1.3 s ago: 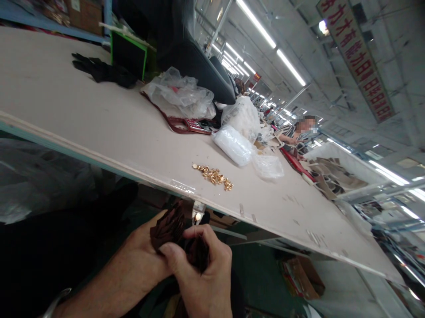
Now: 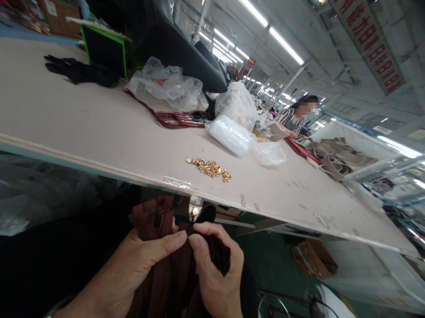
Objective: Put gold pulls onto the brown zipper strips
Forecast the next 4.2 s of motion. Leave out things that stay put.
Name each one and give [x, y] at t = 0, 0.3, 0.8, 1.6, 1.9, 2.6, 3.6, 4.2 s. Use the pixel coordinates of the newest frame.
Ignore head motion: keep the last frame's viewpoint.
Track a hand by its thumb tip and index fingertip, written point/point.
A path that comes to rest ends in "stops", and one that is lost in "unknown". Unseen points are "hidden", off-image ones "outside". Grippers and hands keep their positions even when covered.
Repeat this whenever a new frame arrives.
bundle of brown zipper strips: [158, 246] [154, 238] [159, 233] [166, 224] [165, 224] [161, 222] [163, 222] [162, 227]
bundle of brown zippers with gold pulls: [218, 256] [217, 247] [215, 236] [215, 232] [215, 231] [217, 229] [237, 230] [232, 232]
gold zipper pull: [195, 212] [195, 212] [195, 212] [195, 212] [195, 212] [197, 244] hidden hidden
right hand: [192, 240]/[192, 234] [193, 233]/[194, 244] [198, 223]/[202, 236] [198, 219]/[198, 235] [199, 218]/[199, 234] [200, 206]/[201, 223] [225, 184]/[227, 189] [225, 176]/[228, 184]

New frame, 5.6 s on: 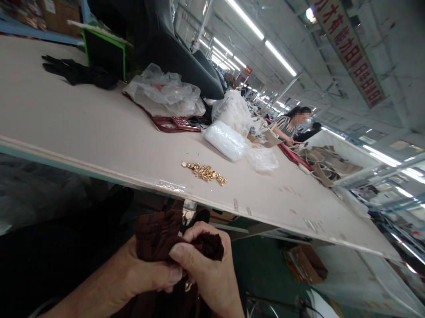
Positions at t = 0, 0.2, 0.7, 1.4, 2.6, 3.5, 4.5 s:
bundle of brown zipper strips: [158, 243] [148, 240] [143, 243] [143, 230] [153, 224] [161, 221] [152, 225]
bundle of brown zippers with gold pulls: [209, 249] [213, 244] [204, 271] [212, 242] [208, 231] [213, 226] [231, 235]
gold zipper pull: [188, 216] [188, 216] [188, 216] [188, 216] [188, 216] [197, 220] hidden
left hand: [185, 267]/[184, 262] [181, 238]/[176, 234] [178, 231]/[166, 226] [177, 224]/[166, 219] [188, 217]/[179, 221] [194, 208]/[190, 201] [186, 226]/[176, 227]
right hand: [171, 246]/[183, 250] [182, 237]/[189, 242] [179, 252]/[174, 254] [197, 227]/[192, 243] [191, 217]/[190, 231] [200, 184]/[203, 196] [221, 184]/[225, 193]

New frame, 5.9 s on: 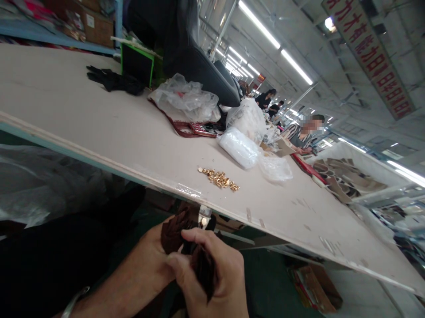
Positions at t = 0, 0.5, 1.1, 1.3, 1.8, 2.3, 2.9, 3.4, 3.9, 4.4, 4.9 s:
bundle of brown zipper strips: [177, 231] [179, 235] [176, 241] [168, 236] [165, 235] [165, 236] [163, 245] [166, 239] [170, 228] [174, 227] [174, 224]
bundle of brown zippers with gold pulls: [203, 269] [222, 265] [235, 264] [240, 269] [226, 265] [226, 262] [221, 288] [221, 263] [222, 248] [221, 246] [222, 244]
left hand: [202, 256]/[201, 243] [208, 269]/[204, 251] [205, 273]/[206, 260] [198, 254]/[189, 241] [198, 246]/[190, 240] [195, 244]/[190, 243] [195, 237]/[184, 233] [199, 239]/[184, 227] [203, 229]/[191, 224] [206, 230]/[200, 231] [204, 224]/[196, 220]
right hand: [175, 257]/[179, 244] [188, 253]/[191, 258] [217, 251]/[217, 258] [224, 259]/[223, 264] [196, 252]/[197, 245] [197, 248]/[197, 252] [197, 260]/[193, 268] [196, 245]/[197, 251] [212, 230]/[209, 248] [207, 229]/[205, 246] [209, 223]/[203, 242]

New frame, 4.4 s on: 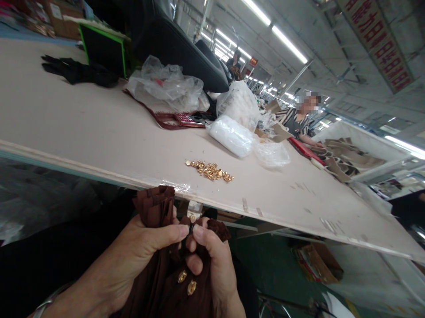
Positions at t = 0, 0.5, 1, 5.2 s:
left hand: [193, 229]/[188, 230] [193, 222]/[184, 218] [191, 221]/[177, 215] unknown
right hand: [196, 226]/[196, 245] [197, 221]/[193, 241] [198, 219]/[195, 235] [204, 174]/[193, 172]

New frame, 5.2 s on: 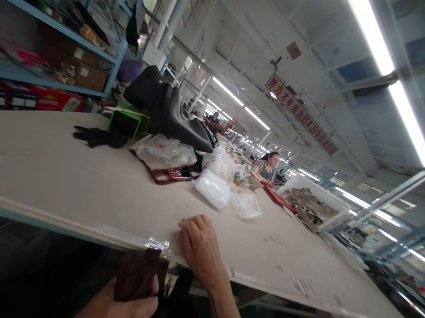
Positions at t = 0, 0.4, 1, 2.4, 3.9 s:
bundle of brown zipper strips: hidden [141, 289] [134, 302] [142, 315] [136, 301]
single brown zipper strip: hidden hidden hidden [172, 311] [162, 311]
right hand: [188, 231]/[178, 229] [174, 311]/[159, 316] [173, 309]/[162, 304] [179, 303]/outside [176, 299]/outside

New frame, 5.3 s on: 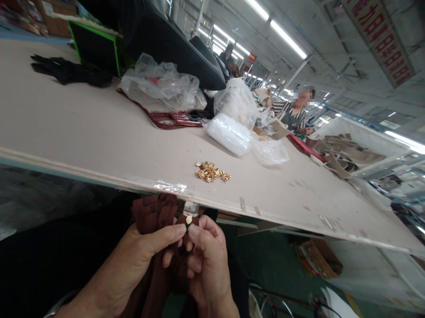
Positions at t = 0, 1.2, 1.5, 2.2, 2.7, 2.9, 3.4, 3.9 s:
bundle of brown zipper strips: [155, 230] [160, 225] [159, 228] [145, 228] [149, 241] [152, 238] [148, 233] [149, 234]
single brown zipper strip: [183, 243] [185, 241] [210, 214] [210, 188] [199, 273] [201, 267] [205, 260] [203, 252]
left hand: [188, 226]/[176, 246] [192, 216]/[182, 233] [189, 225]/[185, 242] [178, 221]/[172, 241] [179, 236]/[166, 266] [180, 236]/[169, 261] [182, 226]/[174, 240] [181, 234]/[177, 237]
right hand: [191, 225]/[195, 240] [194, 189]/[192, 182] [220, 191]/[214, 205] [204, 182]/[205, 194] [186, 250]/[173, 244] [189, 247]/[177, 241] [191, 241]/[179, 231] [190, 234]/[181, 223]

